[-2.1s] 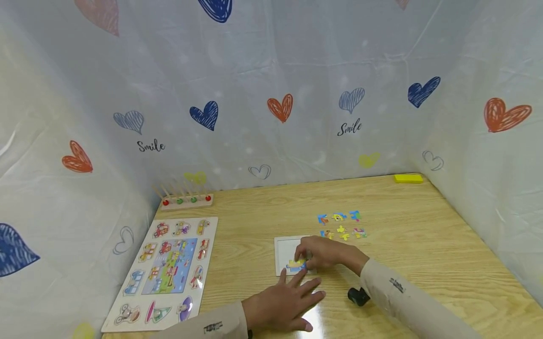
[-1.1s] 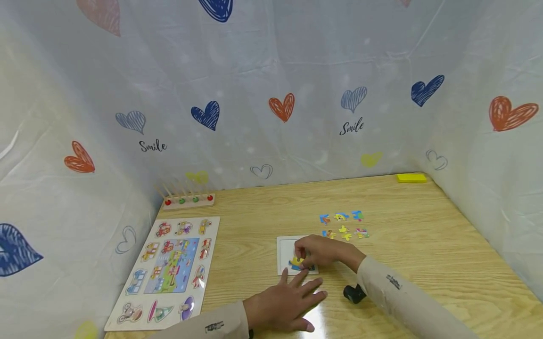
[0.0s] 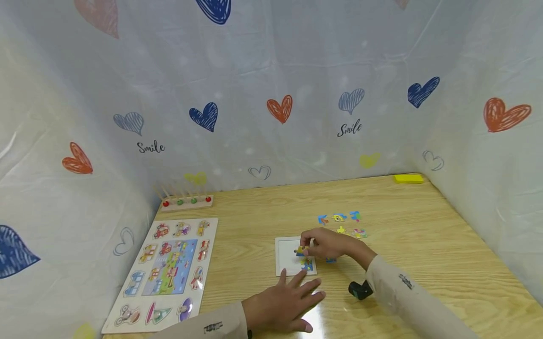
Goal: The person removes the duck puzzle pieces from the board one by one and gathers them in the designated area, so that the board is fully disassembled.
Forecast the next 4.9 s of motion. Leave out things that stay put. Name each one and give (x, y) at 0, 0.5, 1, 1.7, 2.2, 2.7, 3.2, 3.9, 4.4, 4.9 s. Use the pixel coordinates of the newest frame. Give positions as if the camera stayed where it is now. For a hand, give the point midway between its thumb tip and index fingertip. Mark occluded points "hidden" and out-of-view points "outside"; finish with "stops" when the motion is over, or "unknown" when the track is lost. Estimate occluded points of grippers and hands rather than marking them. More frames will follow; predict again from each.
yellow and blue puzzle edge piece: (302, 251) (310, 245) (326, 242) (342, 248) (346, 255) stops
right hand: (302, 254) (309, 247) (323, 241) (341, 244) (346, 255) (347, 255) (346, 255) (343, 249) (335, 252) (315, 259)

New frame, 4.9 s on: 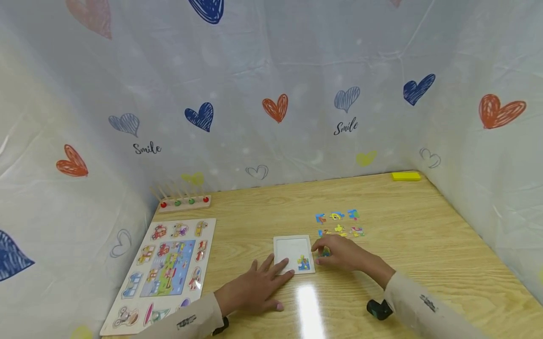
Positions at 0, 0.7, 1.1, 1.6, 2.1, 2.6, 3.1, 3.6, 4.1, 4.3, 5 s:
multicolored puzzle corner piece: (303, 264) (303, 263) (303, 263) (302, 264) (304, 263) (302, 260) (301, 259) (299, 255) (305, 251) (313, 250) (338, 247)
right hand: (312, 258) (300, 267) (300, 267) (299, 268) (299, 268) (297, 264) (295, 266) (297, 255) (304, 250) (310, 251) (334, 246)

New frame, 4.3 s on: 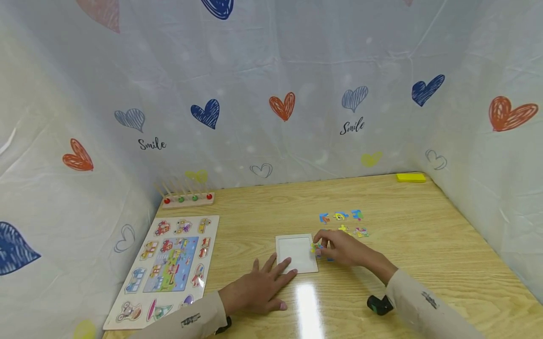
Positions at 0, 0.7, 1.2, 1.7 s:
multicolored puzzle corner piece: (317, 250) (343, 247) (358, 246) (369, 249)
right hand: (314, 250) (338, 246) (355, 245) (365, 250)

